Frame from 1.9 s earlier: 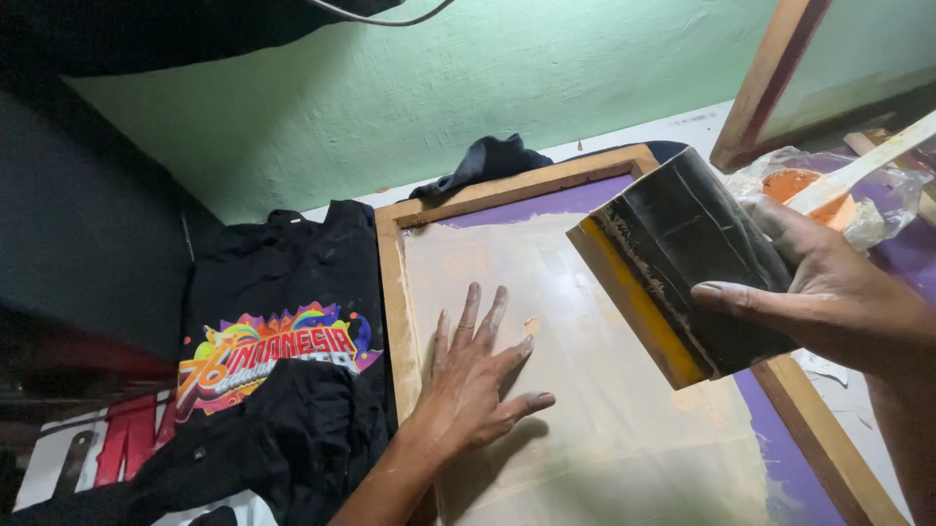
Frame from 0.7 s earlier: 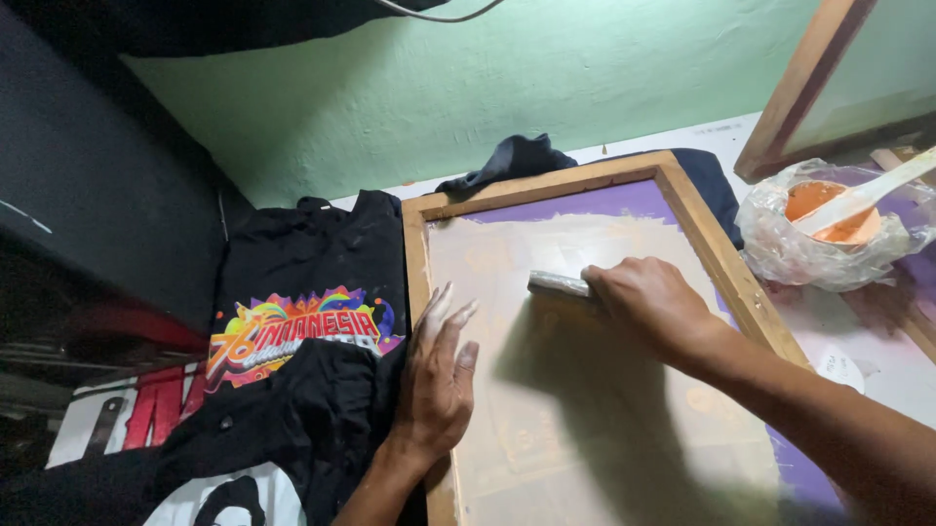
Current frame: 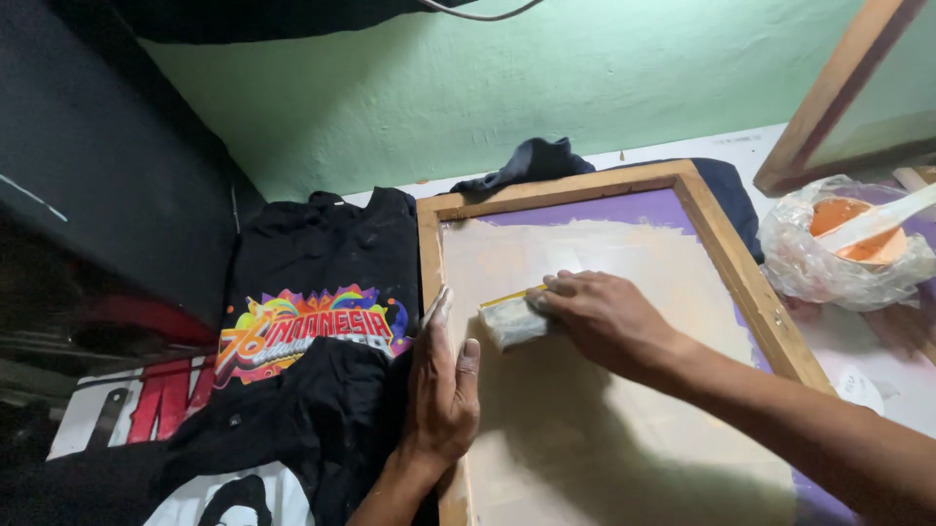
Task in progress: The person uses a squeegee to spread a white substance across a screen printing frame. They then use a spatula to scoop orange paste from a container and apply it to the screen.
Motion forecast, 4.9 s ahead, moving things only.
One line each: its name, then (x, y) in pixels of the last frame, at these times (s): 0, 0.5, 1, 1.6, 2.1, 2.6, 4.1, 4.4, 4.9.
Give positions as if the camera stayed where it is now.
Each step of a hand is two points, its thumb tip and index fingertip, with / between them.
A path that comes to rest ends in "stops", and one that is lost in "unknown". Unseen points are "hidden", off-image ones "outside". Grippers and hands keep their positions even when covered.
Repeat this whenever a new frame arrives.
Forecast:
black squeegee with yellow blade: (526, 314) (516, 308) (547, 314) (514, 271) (562, 437) (587, 362) (693, 470) (614, 250) (673, 441)
left hand: (468, 344)/(449, 298) (470, 355)/(447, 298) (476, 373)/(443, 302) (473, 288)/(480, 219) (531, 433)/(544, 378) (560, 382)/(567, 375) (668, 475)/(662, 473) (573, 248)/(580, 253) (631, 462)/(627, 462)
right hand: (550, 314)/(529, 300) (530, 305)/(527, 293) (589, 309)/(582, 316) (537, 281)/(536, 273) (612, 439)/(576, 418) (638, 393)/(591, 351) (730, 491)/(706, 465) (644, 272)/(642, 254) (705, 449)/(706, 448)

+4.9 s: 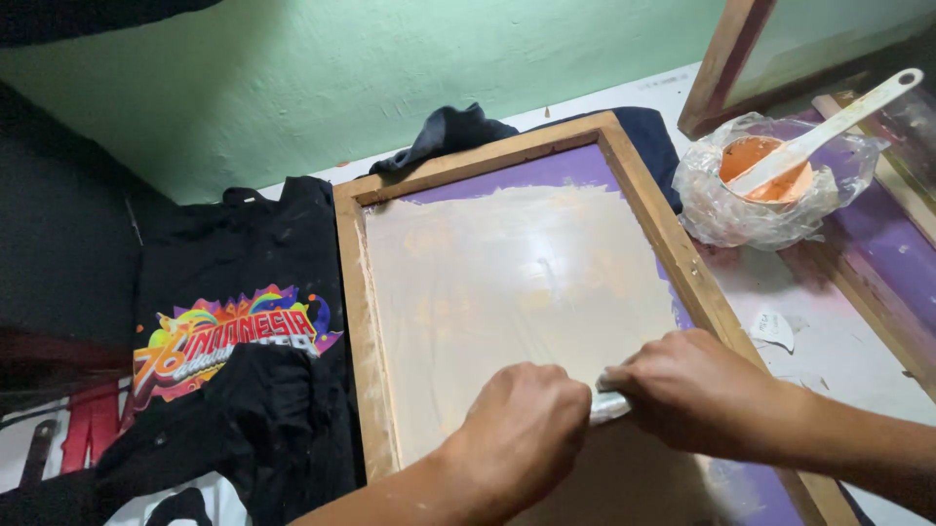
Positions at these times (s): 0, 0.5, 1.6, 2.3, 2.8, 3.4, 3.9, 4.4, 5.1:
black squeegee with yellow blade: (604, 402) (474, 249) (480, 443) (432, 361) (496, 302) (567, 452) (537, 245) (619, 376) (644, 382)
left hand: (562, 428)/(560, 428) (438, 272)/(442, 253) (435, 468)/(446, 465) (374, 367)/(402, 359) (462, 314)/(467, 272) (533, 453)/(532, 450) (507, 241)/(511, 242) (602, 372)/(585, 364) (611, 378)/(611, 363)
right hand: (636, 404)/(637, 404) (501, 258)/(507, 247) (529, 437)/(506, 427) (491, 350)/(482, 355) (531, 301)/(525, 300) (607, 458)/(583, 445) (556, 249)/(554, 249) (649, 381)/(631, 377) (677, 393)/(664, 386)

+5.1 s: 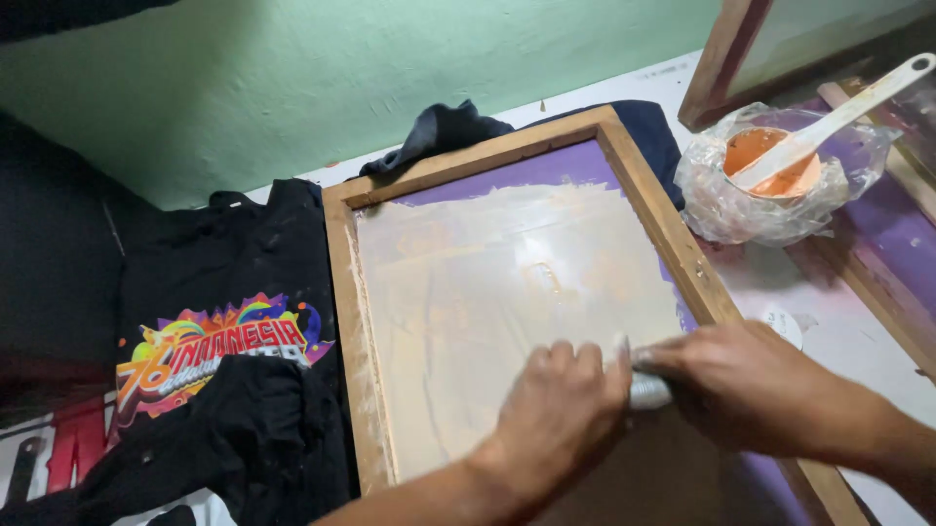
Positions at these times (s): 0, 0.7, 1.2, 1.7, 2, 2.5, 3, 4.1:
black squeegee with yellow blade: (645, 387) (648, 441) (416, 220) (452, 353) (490, 462) (443, 311) (471, 413) (453, 375)
left hand: (612, 385)/(611, 370) (617, 439)/(610, 442) (406, 248)/(405, 204) (439, 391)/(446, 331) (508, 497)/(477, 407) (444, 372)/(424, 309) (477, 451)/(456, 383) (445, 412)/(430, 366)
right hand: (680, 398)/(666, 391) (689, 447)/(645, 418) (433, 234)/(451, 218) (493, 354)/(492, 348) (521, 454)/(525, 451) (480, 332)/(447, 290) (518, 417)/(508, 408) (482, 369)/(488, 368)

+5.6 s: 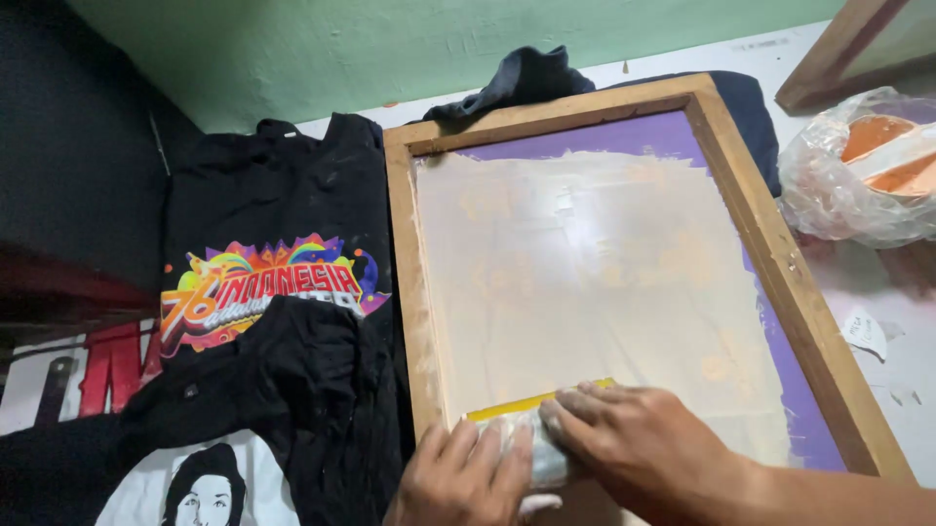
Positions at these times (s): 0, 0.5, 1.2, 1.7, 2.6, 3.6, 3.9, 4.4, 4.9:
black squeegee with yellow blade: (541, 435) (591, 265) (605, 235) (611, 307) (504, 278) (505, 365) (541, 398) (545, 398) (493, 424)
left hand: (565, 498)/(524, 431) (570, 300)/(578, 252) (585, 259)/(580, 241) (589, 335)/(596, 311) (506, 303)/(488, 273) (509, 402)/(489, 360) (535, 434)/(517, 384) (459, 287)/(425, 233) (423, 266)/(415, 229)
right hand: (579, 442)/(551, 415) (621, 278)/(597, 249) (639, 254)/(638, 240) (641, 319)/(629, 312) (537, 273)/(542, 273) (533, 361)/(542, 363) (586, 388)/(579, 387) (536, 376)/(524, 392) (472, 391)/(485, 409)

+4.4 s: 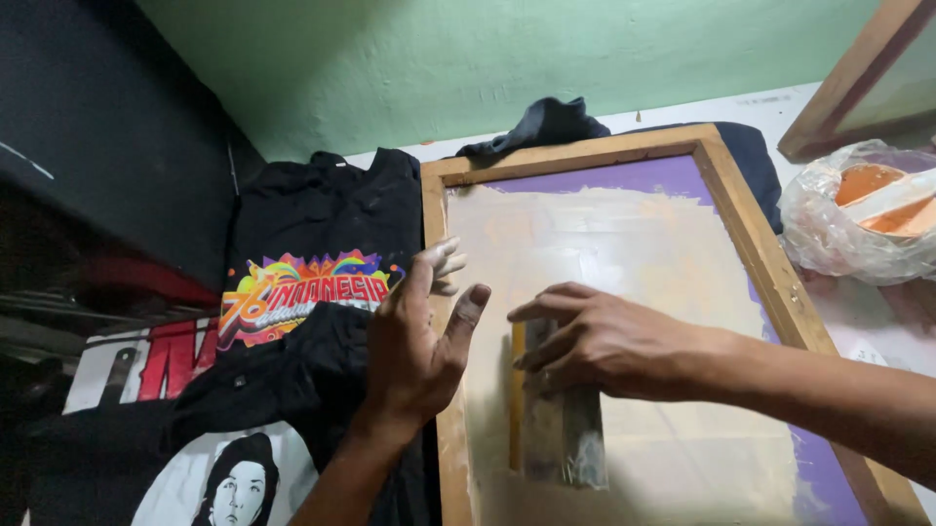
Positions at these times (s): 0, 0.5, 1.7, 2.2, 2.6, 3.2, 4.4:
black squeegee with yellow blade: (557, 402) (508, 425) (808, 418) (675, 288) (667, 283) (660, 304) (668, 350)
left hand: (485, 292)/(456, 247) (451, 279)/(445, 247) (468, 290)/(442, 256) (483, 293)/(456, 258) (581, 375)/(588, 330) (589, 382)/(625, 368) (512, 341)/(567, 297)
right hand: (550, 381)/(538, 395) (490, 394)/(502, 412) (798, 404)/(765, 407) (688, 301)/(662, 258) (675, 284)/(660, 266) (667, 305)/(652, 285) (674, 350)/(650, 292)

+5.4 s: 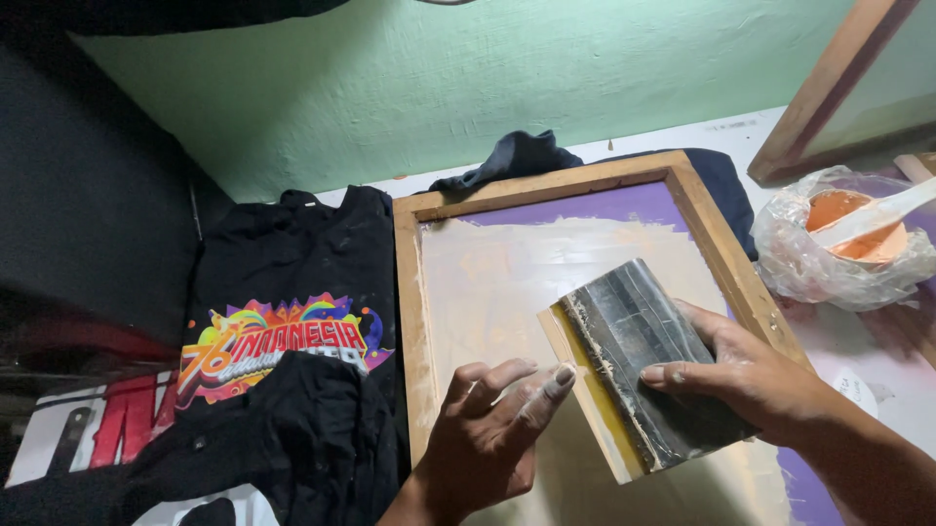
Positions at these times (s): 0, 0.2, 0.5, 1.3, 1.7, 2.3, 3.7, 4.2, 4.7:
black squeegee with yellow blade: (645, 371) (646, 369) (645, 370) (642, 373) (641, 388) (682, 338) (722, 330) (745, 296) (611, 279)
left hand: (515, 421)/(565, 376) (507, 403)/(579, 372) (533, 378)/(578, 358) (468, 405)/(573, 362) (457, 399)/(565, 351) (551, 403)/(532, 324) (594, 466)/(516, 412) (576, 452)/(576, 453) (491, 335)/(488, 297)
right hand: (653, 374)/(627, 323) (653, 376)/(628, 320) (649, 378)/(623, 320) (643, 380)/(611, 330) (638, 395)/(604, 335) (685, 352)/(657, 309) (728, 353)/(692, 283) (756, 321)/(730, 246) (634, 315)/(624, 285)

